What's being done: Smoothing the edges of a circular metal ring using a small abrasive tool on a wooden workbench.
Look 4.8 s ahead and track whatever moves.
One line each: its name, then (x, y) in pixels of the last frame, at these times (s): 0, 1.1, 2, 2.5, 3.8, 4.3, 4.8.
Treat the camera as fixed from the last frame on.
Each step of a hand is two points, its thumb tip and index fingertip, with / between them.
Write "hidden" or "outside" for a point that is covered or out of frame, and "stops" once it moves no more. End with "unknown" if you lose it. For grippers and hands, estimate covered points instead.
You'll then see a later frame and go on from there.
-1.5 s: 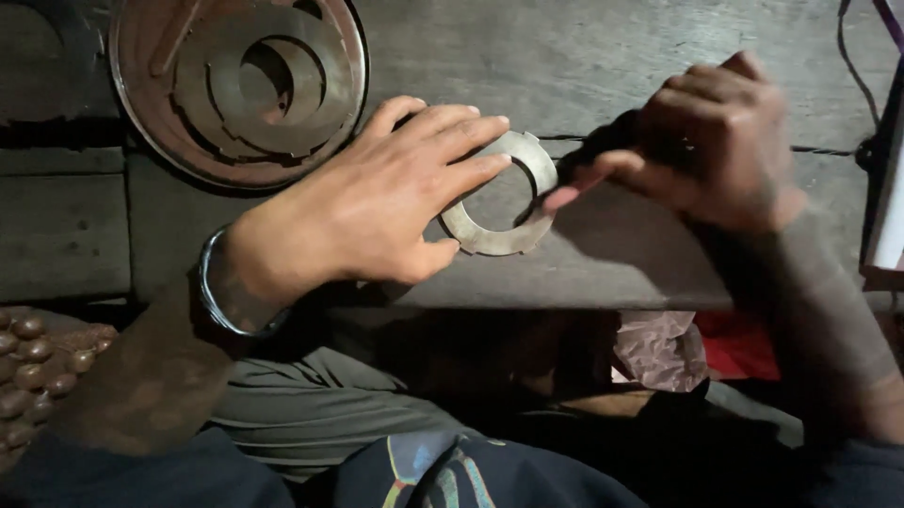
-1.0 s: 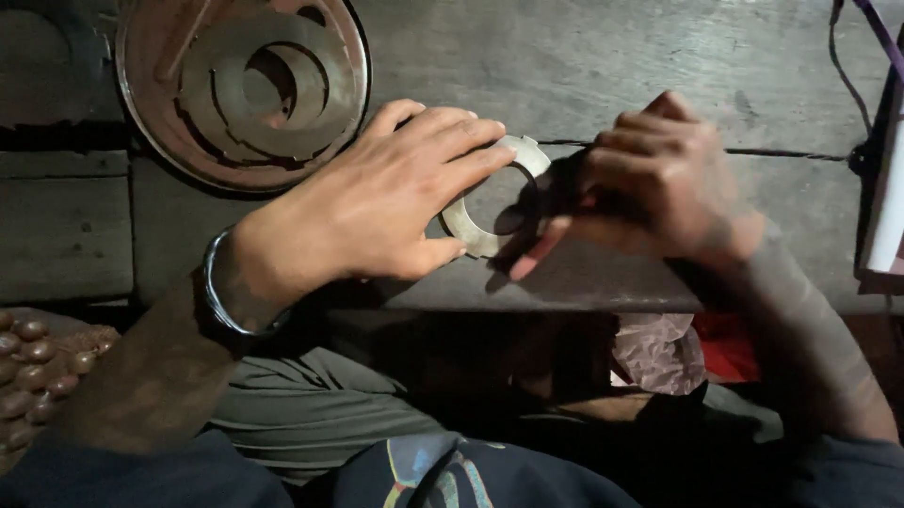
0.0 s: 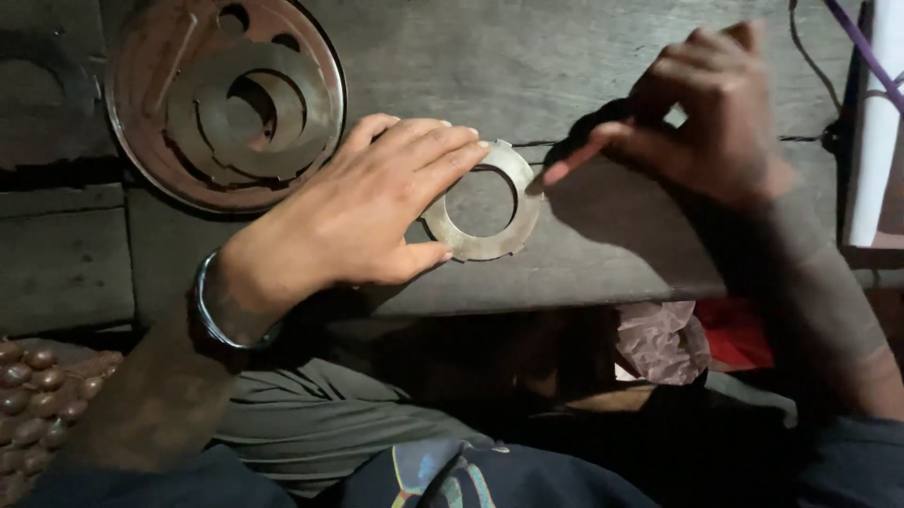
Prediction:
shiny tabbed metal ring: (480, 200) (484, 202) (484, 207) (482, 207) (482, 213) (476, 207) (500, 237)
small pink brush: (597, 143) (568, 169) (559, 200) (586, 174) (683, 76) (629, 194) (624, 262)
left hand: (452, 255)/(485, 149) (455, 254)/(486, 149) (452, 256)/(474, 173) (450, 257)/(473, 172) (447, 261)/(439, 217) (462, 268)/(446, 229) (489, 298)/(470, 252)
right hand: (587, 136)/(640, 116) (558, 165)/(597, 147) (560, 186)/(591, 180) (577, 167)/(623, 146) (695, 40)/(707, 74) (606, 204)/(592, 185) (662, 294)/(637, 247)

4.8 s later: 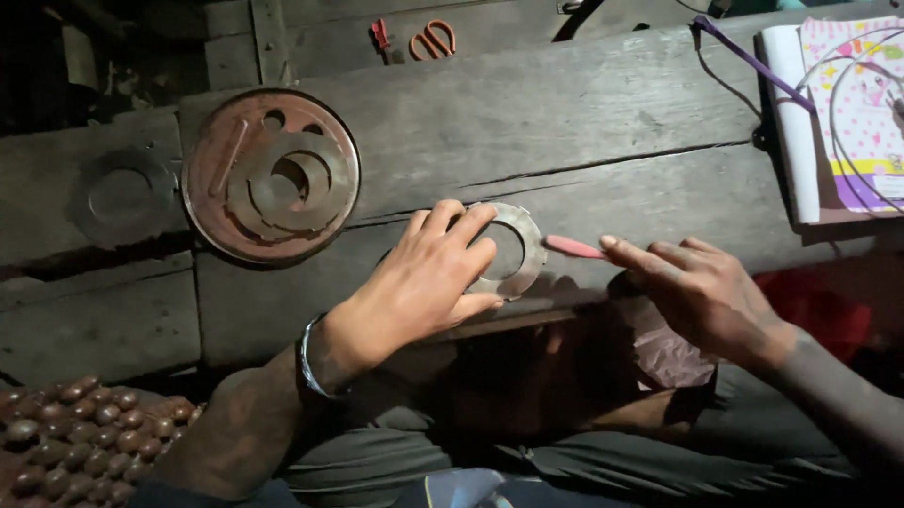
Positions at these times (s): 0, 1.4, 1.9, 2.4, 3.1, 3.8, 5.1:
shiny tabbed metal ring: (496, 250) (482, 202) (495, 259) (494, 259) (491, 262) (484, 268) (479, 263)
small pink brush: (603, 255) (568, 141) (582, 190) (548, 269) (568, 232) (556, 254) (528, 300)
left hand: (495, 304)/(472, 264) (492, 246)/(461, 193) (521, 315)/(476, 223) (521, 316)/(475, 218) (499, 320)/(471, 226) (474, 324)/(460, 241) (471, 315)/(447, 240)
right hand: (642, 278)/(610, 240) (580, 173)/(587, 150) (576, 193)/(605, 169) (550, 272)/(581, 245) (575, 228)/(610, 229) (564, 254)/(598, 251) (529, 298)/(561, 289)

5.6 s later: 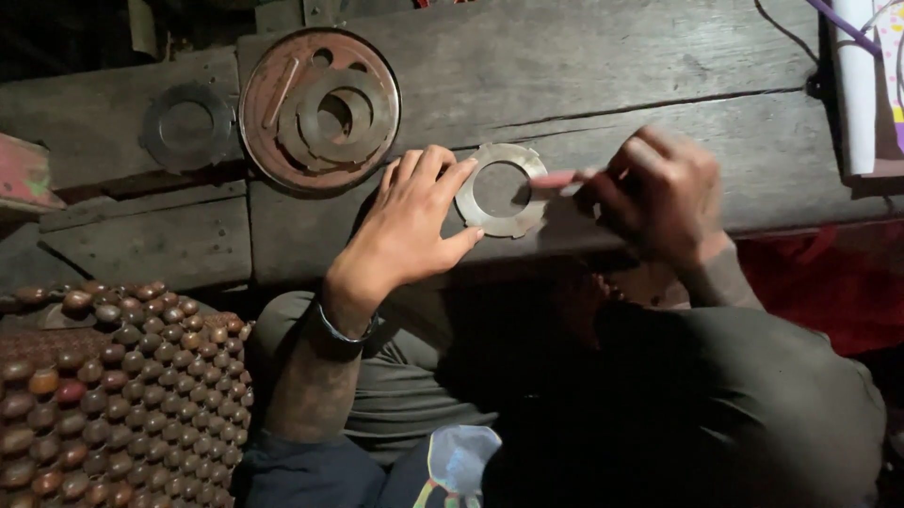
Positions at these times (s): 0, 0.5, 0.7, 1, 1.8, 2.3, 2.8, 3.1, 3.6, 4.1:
small pink brush: (581, 178) (554, 204) (544, 226) (547, 224) (546, 218) (549, 212) (559, 210) (567, 204) (564, 219) (568, 204)
left hand: (474, 236)/(473, 170) (472, 234)/(470, 170) (472, 237)/(468, 171) (473, 238)/(468, 170) (472, 236)/(468, 171) (473, 236)/(470, 170) (471, 238)/(472, 169) (462, 235)/(475, 165) (446, 230)/(477, 162) (497, 265)/(485, 159)
right hand: (586, 178)/(616, 180) (563, 196)/(591, 202) (554, 215)/(582, 216) (553, 219)/(579, 221) (551, 212)/(582, 213) (553, 204)/(587, 205) (563, 202)/(594, 205) (574, 199)/(601, 201) (569, 214)/(601, 213) (574, 196)/(603, 198)

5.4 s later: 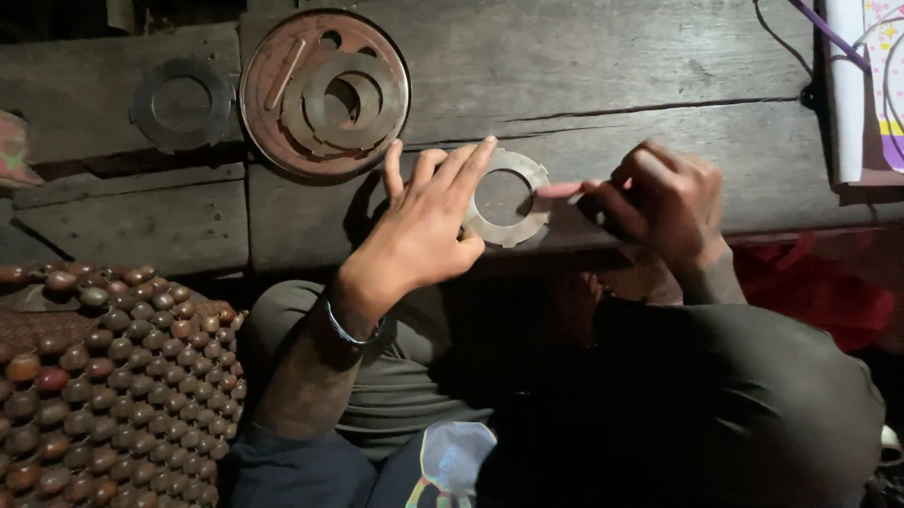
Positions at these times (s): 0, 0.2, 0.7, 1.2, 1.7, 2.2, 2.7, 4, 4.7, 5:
shiny tabbed metal ring: (503, 198) (503, 197) (513, 198) (517, 190) stops
small pink brush: (586, 188) (587, 183) (575, 210) (580, 200) (586, 184) (584, 187) (579, 207) (557, 212) (560, 212) (581, 199)
left hand: (461, 239)/(489, 141) (458, 235)/(492, 146) (451, 217)/(489, 137) (455, 189)/(488, 131) (465, 218)/(491, 140) (492, 242)/(501, 145) (481, 234)/(496, 144) (480, 231)/(498, 157) (479, 232)/(496, 166) (479, 232)/(496, 166)
right hand: (591, 185)/(621, 189) (589, 184)/(616, 191) (578, 202)/(604, 204) (587, 192)/(611, 194) (595, 177)/(621, 188) (592, 178)/(618, 186) (583, 197)/(608, 200) (561, 206)/(588, 208) (564, 208)/(595, 213) (589, 193)/(612, 197)

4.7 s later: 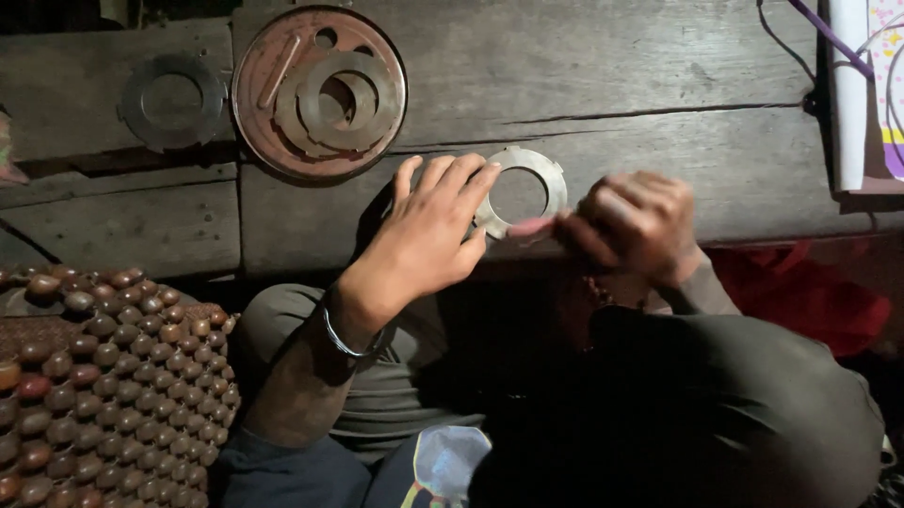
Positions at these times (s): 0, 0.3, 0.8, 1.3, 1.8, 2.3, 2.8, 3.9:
small pink brush: (559, 219) (581, 206) (590, 214) (599, 214) (611, 199) (613, 194) (609, 198) (601, 218)
right hand: (564, 215)/(595, 220) (589, 200)/(612, 204) (594, 202)/(620, 208) (598, 206)/(631, 207) (610, 192)/(654, 200) (611, 178)/(654, 199) (605, 183)/(649, 200) (598, 203)/(631, 208)

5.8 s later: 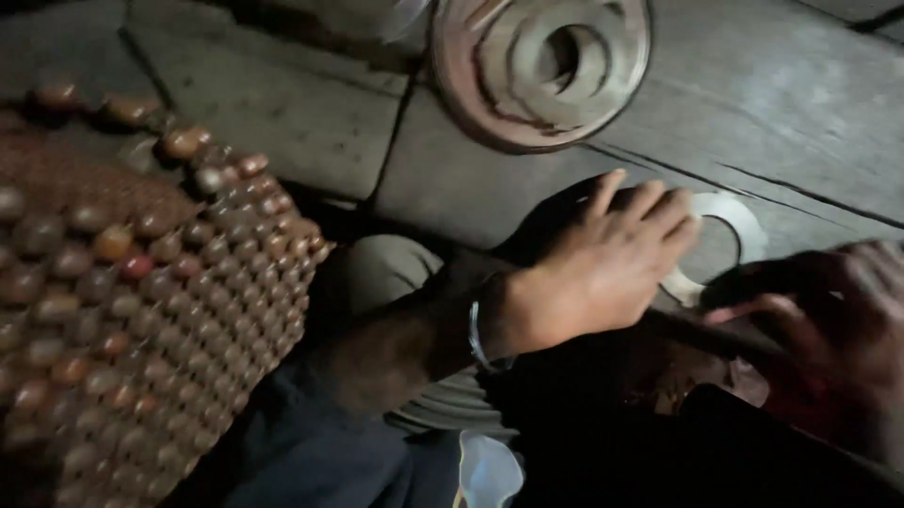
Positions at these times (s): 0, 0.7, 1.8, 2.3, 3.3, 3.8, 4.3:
shiny tabbed metal ring: (708, 250) (652, 243) stops
small pink brush: (760, 305) (704, 270) (709, 269) (732, 244) (734, 241) (754, 229) (749, 235)
left hand: (651, 263)/(698, 222) (599, 270)/(634, 224) (597, 282)/(632, 226) stops
right hand: (698, 316)/(730, 292) (709, 255)/(749, 248) (715, 254)/(753, 256) (739, 227)/(773, 248) (739, 224)/(773, 240) (754, 219)/(784, 233) (754, 226)/(780, 238)

